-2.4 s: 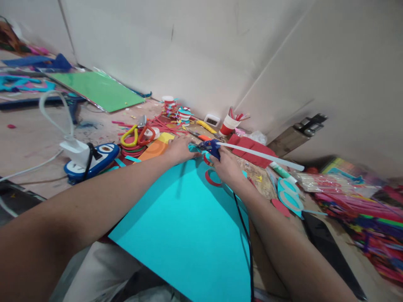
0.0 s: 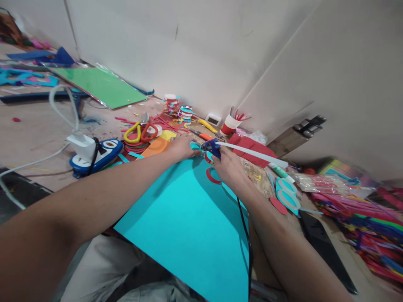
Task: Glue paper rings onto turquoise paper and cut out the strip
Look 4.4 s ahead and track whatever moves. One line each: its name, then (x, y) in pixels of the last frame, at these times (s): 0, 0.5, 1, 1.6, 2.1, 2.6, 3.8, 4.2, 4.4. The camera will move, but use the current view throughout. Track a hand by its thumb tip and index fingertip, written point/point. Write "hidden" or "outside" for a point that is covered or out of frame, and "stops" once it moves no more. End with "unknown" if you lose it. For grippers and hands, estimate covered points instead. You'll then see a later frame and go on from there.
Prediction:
blue hot glue gun: (212, 148) (211, 148) (211, 146) (213, 145) (213, 147) (208, 145) (205, 142) (209, 143) (211, 144)
right hand: (215, 156)/(213, 153) (213, 155)/(210, 151) (213, 155)/(211, 152) (214, 154)/(213, 149) (213, 154)/(213, 149) (209, 152)/(208, 148) (205, 150)/(204, 147) (208, 151)/(206, 147) (209, 151)/(208, 148)

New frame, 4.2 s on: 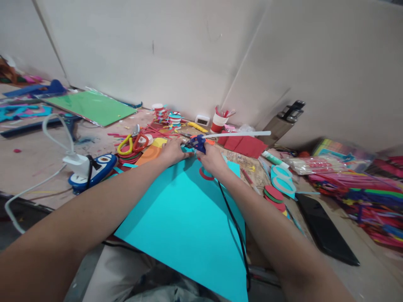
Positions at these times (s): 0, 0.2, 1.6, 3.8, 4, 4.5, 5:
blue hot glue gun: (198, 143) (200, 144) (204, 143) (223, 143) (227, 143) (271, 157) (231, 139)
large turquoise paper sheet: (188, 218) (188, 218) (189, 216) (194, 207) (197, 208) (213, 206) (230, 205)
red and turquoise paper ring: (187, 150) (187, 150) (186, 151) (183, 146) (174, 146) (176, 154) (179, 161)
left hand: (192, 154)/(186, 145) (193, 155)/(187, 145) (176, 141)/(180, 142) (185, 142)/(180, 138) (174, 142)/(167, 137) unknown
right hand: (198, 151)/(197, 147) (200, 151)/(199, 148) (204, 151)/(204, 148) (218, 153)/(219, 148) (224, 153)/(223, 150) (263, 168)/(265, 167) (224, 152)/(222, 152)

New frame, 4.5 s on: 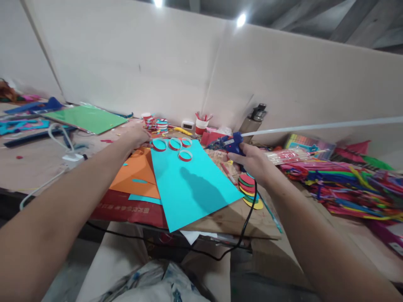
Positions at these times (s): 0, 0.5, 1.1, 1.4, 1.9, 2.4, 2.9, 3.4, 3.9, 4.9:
blue hot glue gun: (232, 145) (200, 134) (189, 139) (195, 143) (212, 98) (183, 142) (179, 149) stops
large turquoise paper sheet: (191, 190) (204, 187) (201, 189) stops
right hand: (227, 154)/(230, 155) (195, 144)/(195, 144) (186, 149)/(187, 149) (193, 154)/(195, 156) (211, 108)/(213, 115) (181, 150)/(181, 146) (178, 155)/(178, 152) stops

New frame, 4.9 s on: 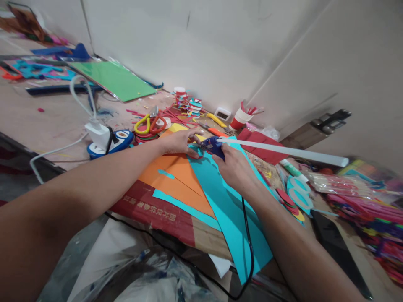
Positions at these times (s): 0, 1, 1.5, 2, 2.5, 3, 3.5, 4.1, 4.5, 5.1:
right hand: (213, 154)/(212, 150) (212, 154)/(212, 152) (216, 156)/(217, 157) (216, 154)/(217, 154) (214, 155)/(215, 154) (216, 154)/(216, 152) (213, 154)/(213, 152) (216, 156)/(216, 155) (213, 154)/(212, 150) (210, 154)/(209, 146)

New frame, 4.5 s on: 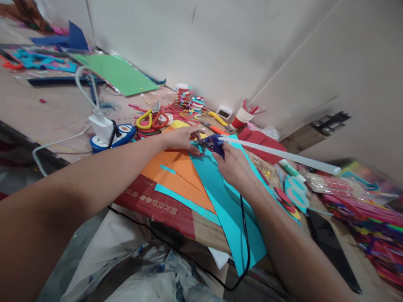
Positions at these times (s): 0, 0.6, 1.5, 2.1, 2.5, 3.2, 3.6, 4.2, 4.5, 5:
blue hot glue gun: (214, 143) (211, 144) (219, 152) stops
right hand: (215, 151)/(214, 147) (212, 151)/(210, 143) (218, 160)/(217, 151) stops

